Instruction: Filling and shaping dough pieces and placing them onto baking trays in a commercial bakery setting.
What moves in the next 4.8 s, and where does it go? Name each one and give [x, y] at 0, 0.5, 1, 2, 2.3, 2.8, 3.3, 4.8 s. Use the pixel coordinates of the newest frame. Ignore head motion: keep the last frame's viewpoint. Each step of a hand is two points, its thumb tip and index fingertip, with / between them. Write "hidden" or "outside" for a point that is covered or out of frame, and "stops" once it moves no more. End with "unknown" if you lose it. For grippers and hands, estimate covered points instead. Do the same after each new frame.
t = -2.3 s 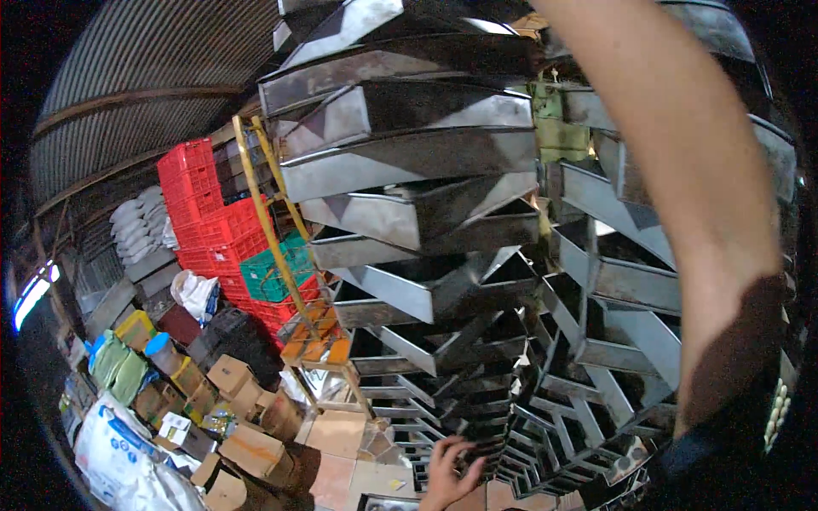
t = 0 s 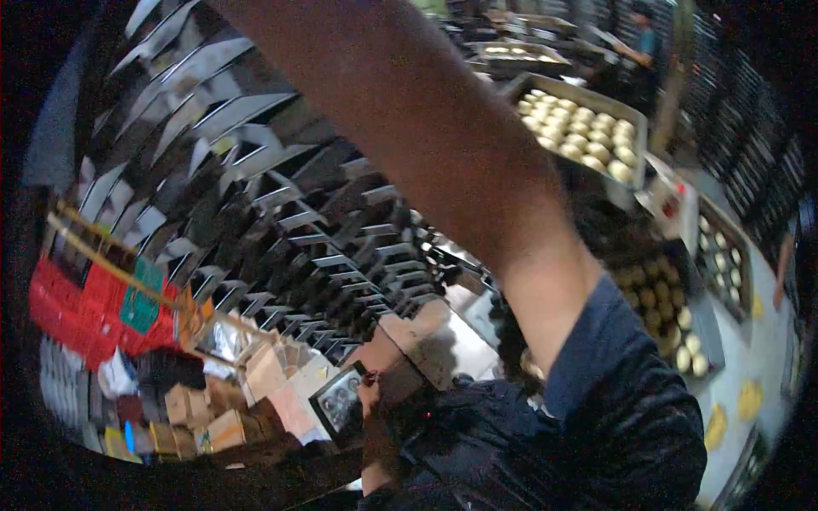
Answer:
left hand: [376, 380]/[374, 380] [442, 419]/[442, 414] [538, 430]/[538, 435] [610, 432]/[610, 441] [597, 447]/[600, 457] [571, 467]/[578, 478] [569, 476]/[578, 490] outside

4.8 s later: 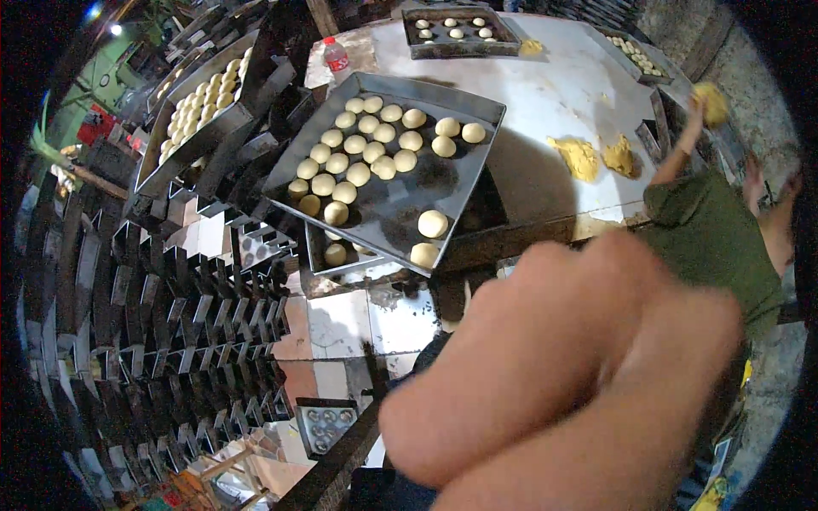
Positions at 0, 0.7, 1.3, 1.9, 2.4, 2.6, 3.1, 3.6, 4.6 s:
pale dough ball: [336, 213] [336, 213] [413, 158] [562, 211] [583, 299] [588, 288] [621, 183] [618, 168] [594, 364]
pinch of yellow filling: hidden hidden hidden hidden hidden hidden [594, 168] [616, 170] hidden
left hand: [356, 380]/[370, 430] [383, 242]/[379, 233] [423, 170]/[411, 156] [553, 212]/[538, 196] [587, 292]/[578, 283] [582, 286]/[581, 278] [620, 184]/[597, 172] [607, 174]/[603, 173] [601, 353]/[604, 344]
right hand: [780, 320]/[761, 329] [520, 316]/[525, 296] [576, 221]/[576, 219] [599, 217]/[586, 173] [586, 264]/[572, 261] [590, 268]/[570, 264] [594, 173]/[592, 161] [627, 175]/[624, 155] [613, 371]/[614, 347]

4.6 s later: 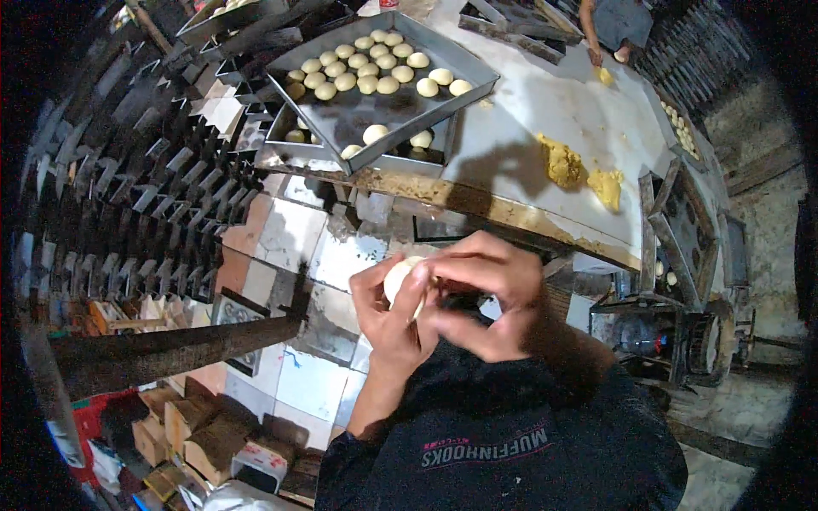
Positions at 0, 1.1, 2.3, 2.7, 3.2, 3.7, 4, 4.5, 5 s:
pale dough ball: [405, 282] [638, 251] hidden [666, 216] stops
pale dough ball: [374, 134] hidden [347, 160] [553, 177] [641, 230] [536, 248] [564, 240] [589, 194] [598, 180]
pinch of yellow filling: hidden hidden hidden hidden hidden hidden hidden [608, 211] [611, 180]
left hand: [434, 289]/[425, 264] [656, 246]/[650, 243] [357, 164]/[333, 170] [566, 182]/[544, 141] [643, 234]/[642, 215] [550, 247]/[552, 245] [560, 235]/[566, 233] [593, 190]/[590, 183] [603, 182]/[601, 179]
right hand: [433, 309]/[434, 269] [693, 256]/[695, 239] [639, 205]/[639, 199] [603, 209]/[595, 200] [661, 227]/[655, 213] [565, 223]/[549, 217] [592, 218]/[591, 216] [609, 211]/[611, 206] [624, 195]/[622, 184]

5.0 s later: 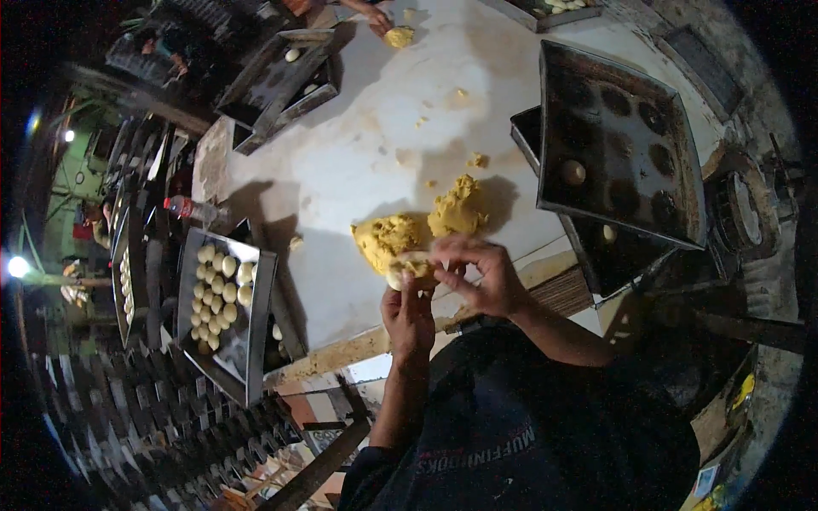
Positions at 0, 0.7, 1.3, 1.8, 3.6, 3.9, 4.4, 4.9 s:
pale dough ball: [409, 270] [360, 464] [394, 478] [528, 379] [575, 126] stops
pale dough ball: hidden hidden hidden hidden [219, 393] [412, 385] [518, 472] [406, 454]
left hand: [406, 280]/[413, 261] [344, 510]/[336, 483] outside/[383, 506] [632, 386]/[602, 352] [237, 368]/[234, 365] [429, 354]/[372, 326] [501, 411]/[471, 373] [417, 409]/[434, 398]
right hand: [442, 276]/[436, 256] [347, 496]/[338, 475] [385, 508]/[370, 508] [590, 377]/[580, 369] [540, 258]/[543, 243] [462, 345]/[444, 323] [502, 393]/[490, 376] [411, 388]/[404, 378]

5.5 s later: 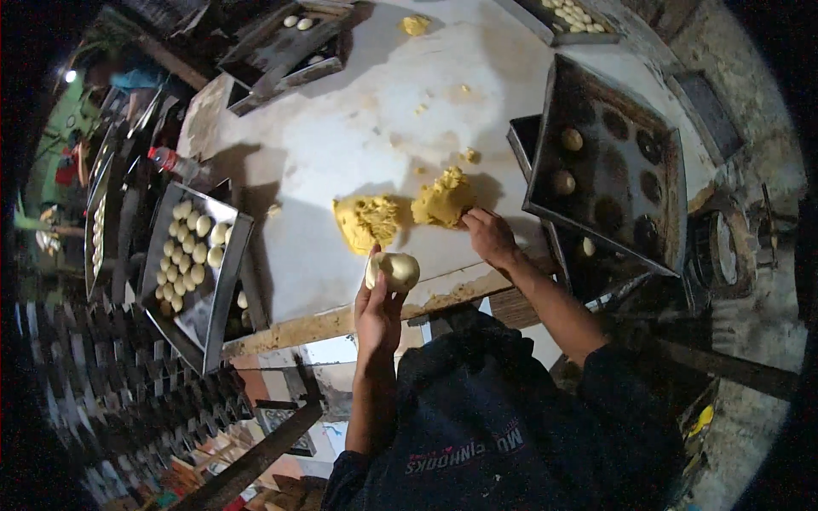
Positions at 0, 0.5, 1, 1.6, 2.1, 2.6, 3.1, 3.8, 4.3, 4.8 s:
pale dough ball: [392, 271] [413, 251] [311, 378] [304, 490] [401, 467] [586, 277] [601, 162] [613, 156] stops
pale dough ball: [190, 283] [190, 283] [190, 283] [190, 283] hidden hidden hidden [200, 269] [404, 311] [445, 407]
pinch of yellow filling: [464, 220] [418, 251] hidden hidden hidden hidden hidden hidden hidden hidden
left hand: [379, 278]/[380, 256] [404, 254]/[413, 247] [340, 392]/[295, 355] [327, 489]/[295, 468] [449, 492]/[340, 412] [569, 262]/[560, 254] [499, 273]/[486, 248] [205, 260]/[202, 271] [424, 324]/[360, 272] [452, 413]/[395, 349]
right hand: [468, 228]/[468, 216] [442, 253]/[438, 244] [330, 388]/[326, 376] [320, 499]/[304, 494] [424, 471]/[426, 465] [605, 289]/[605, 263] [593, 174]/[596, 148] [533, 220]/[538, 211] [431, 297]/[419, 285] [436, 371]/[427, 351]

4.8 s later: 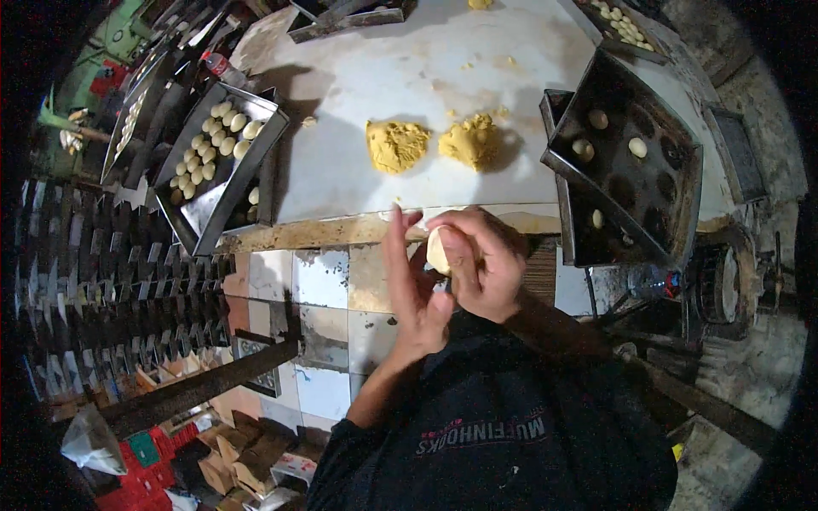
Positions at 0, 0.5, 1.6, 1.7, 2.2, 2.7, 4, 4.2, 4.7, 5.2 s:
pale dough ball: [441, 249] [360, 296] [430, 166] [426, 171] [308, 257] [233, 371] [590, 221] [631, 239] [619, 178] [619, 178]
pinch of yellow filling: hidden hidden [495, 156] [474, 157] [311, 253] hidden hidden hidden hidden hidden
left hand: [443, 284]/[401, 209] [349, 295]/[368, 287] [417, 167]/[427, 161] [414, 171]/[424, 170] [304, 263]/[303, 233] [243, 385]/[242, 339] [615, 219]/[604, 215] [626, 260]/[621, 242] [458, 228]/[448, 212] [247, 148]/[238, 159]
right hand: [437, 240]/[433, 217] [358, 258]/[356, 255] [491, 157]/[495, 150] [483, 157]/[477, 150] [329, 256]/[327, 245] [243, 365]/[239, 351] [654, 235]/[654, 209] [638, 247]/[638, 223] [632, 176]/[631, 147] [541, 163]/[544, 154]

